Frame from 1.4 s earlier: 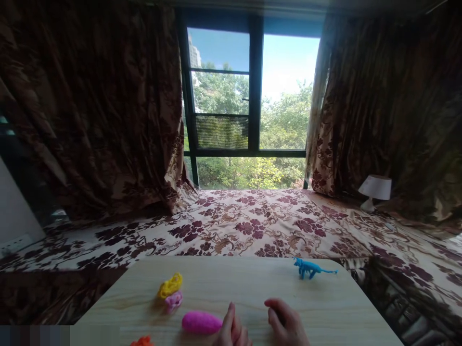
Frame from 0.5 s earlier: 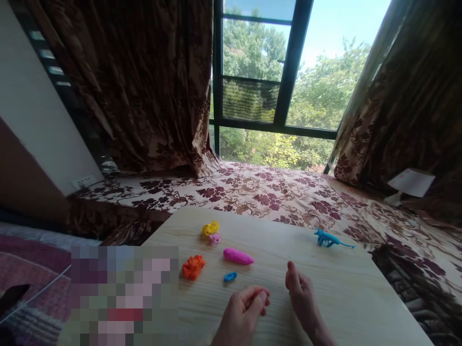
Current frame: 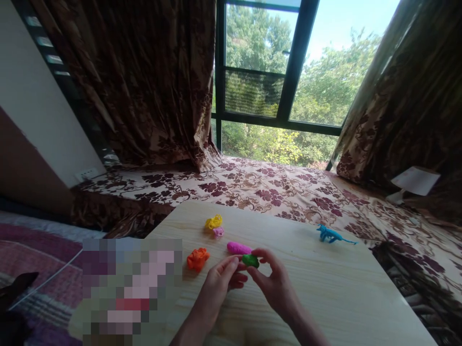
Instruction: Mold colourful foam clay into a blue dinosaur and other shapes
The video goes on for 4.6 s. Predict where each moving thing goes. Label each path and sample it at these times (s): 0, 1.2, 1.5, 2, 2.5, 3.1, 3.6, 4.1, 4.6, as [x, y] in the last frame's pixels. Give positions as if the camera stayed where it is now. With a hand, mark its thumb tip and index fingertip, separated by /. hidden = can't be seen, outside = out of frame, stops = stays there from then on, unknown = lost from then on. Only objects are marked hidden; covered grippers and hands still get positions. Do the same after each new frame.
magenta clay lump: [239, 249] [270, 265] [270, 277] [265, 278] [262, 283] [284, 282] [298, 289] [311, 295] hidden
green clay lump: [250, 260] [230, 260] stops
left hand: [239, 261]/[246, 258] [266, 261]/[273, 260] [271, 264]/[277, 260] [270, 259]/[273, 262] [260, 255]/[269, 275] [259, 261]/[269, 259] [253, 321]/[262, 295] [254, 320]/[262, 292] [255, 319]/[263, 290]
right hand: [254, 270]/[253, 256] [277, 252]/[273, 263] [275, 254]/[269, 242] [273, 258]/[268, 243] [274, 263]/[265, 257] [286, 252]/[284, 272] [290, 301]/[279, 293] [309, 290]/[300, 270] [291, 269]/[288, 275]

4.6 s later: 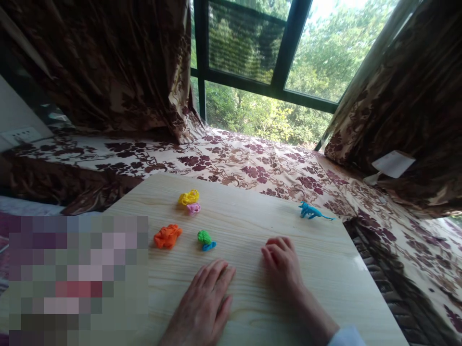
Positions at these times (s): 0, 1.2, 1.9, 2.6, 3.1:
magenta clay lump: hidden [265, 248] [275, 251] [274, 251] [283, 253]
green clay lump: [204, 237] [204, 237] [204, 237] [204, 237] [190, 227]
small blue clay piece: [209, 246] [209, 246] [209, 242] [209, 237] [204, 233]
left hand: [227, 295]/[238, 267] [239, 272]/[243, 267] [221, 264]/[228, 257] [205, 243]/[211, 232] [202, 235]/[207, 224]
right hand: [269, 246]/[266, 252] [266, 231]/[261, 244] [277, 238]/[271, 239] [276, 233]/[272, 244] [282, 237]/[283, 236]

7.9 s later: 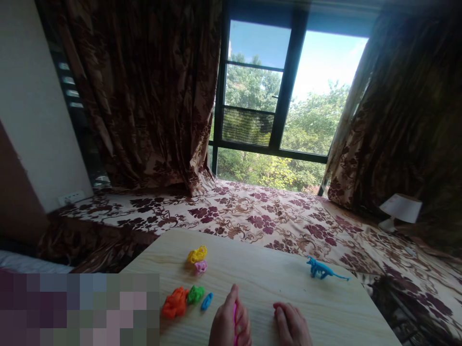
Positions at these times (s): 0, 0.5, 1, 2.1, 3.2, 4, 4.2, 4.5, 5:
magenta clay lump: [235, 318] [239, 320] [231, 320] [255, 321] [252, 339] [264, 325] [276, 328] outside outside
left hand: [235, 282]/[236, 318] [249, 298]/[247, 294] [235, 284]/[232, 315] [250, 304]/[263, 329] [252, 297]/[267, 309] [249, 292]/[276, 310] [255, 313]/[261, 298] outside/[259, 312] outside/[261, 310]
right hand: [276, 308]/[273, 308] [276, 311]/[272, 311] [276, 313]/[273, 312] [261, 331]/[256, 306] [263, 310]/[261, 318] [257, 314]/[254, 299] [276, 307]/[268, 302] outside/[282, 335] [275, 323]/[268, 306]

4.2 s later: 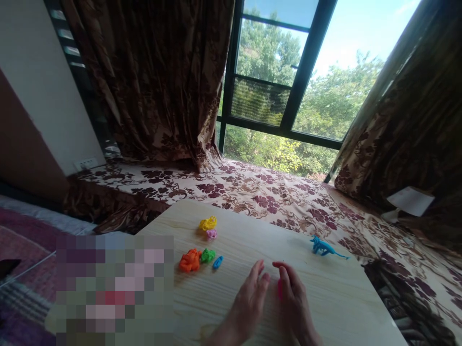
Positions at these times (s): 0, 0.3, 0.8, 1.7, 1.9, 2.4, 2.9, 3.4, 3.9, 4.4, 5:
magenta clay lump: [280, 288] [292, 313] [288, 314] [281, 315] [284, 294] [287, 300] [291, 306] [295, 313] [283, 288] hidden hidden
left hand: [264, 275]/[268, 264] [263, 306]/[264, 274] [265, 306]/[266, 273] [267, 305]/[267, 273] [267, 305]/[268, 274] [267, 305]/[267, 273] [255, 289]/[260, 268] [250, 286]/[256, 265] stops
right hand: [281, 272]/[274, 268] [294, 305]/[285, 294] [277, 285]/[272, 271] [282, 316]/[276, 292] [276, 284]/[275, 267] [281, 312]/[271, 287] [288, 333]/[275, 307] [295, 301]/[287, 280] [275, 271]/[275, 256] [268, 289]/[261, 269] [269, 303]/[261, 279]

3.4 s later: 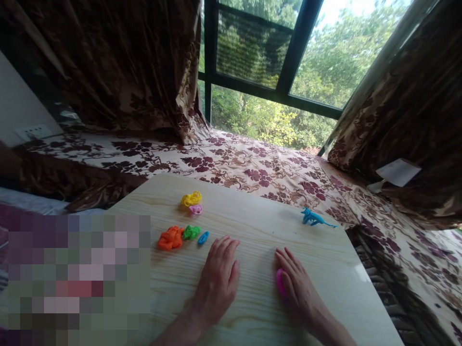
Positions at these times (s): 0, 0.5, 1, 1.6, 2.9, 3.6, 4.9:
magenta clay lump: [281, 282] [270, 260] hidden hidden hidden hidden hidden
right hand: [281, 271]/[275, 252] [262, 245]/[263, 230] [254, 263]/[248, 244] [255, 275]/[248, 254] [258, 293]/[247, 272] [267, 291]/[257, 270] [269, 310]/[260, 290]

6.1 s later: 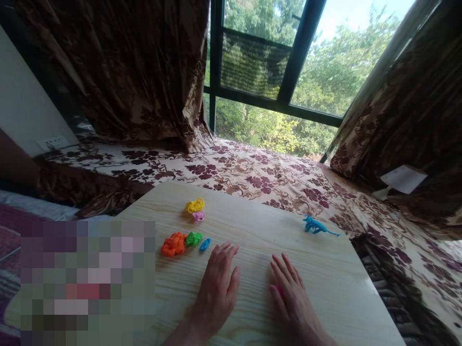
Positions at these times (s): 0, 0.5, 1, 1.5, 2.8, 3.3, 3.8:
right hand: [273, 287]/[268, 263] [263, 284]/[255, 265] [271, 322]/[260, 300] [276, 271]/[273, 252] [265, 259]/[263, 241] [254, 277]/[249, 257] [261, 291]/[258, 267]

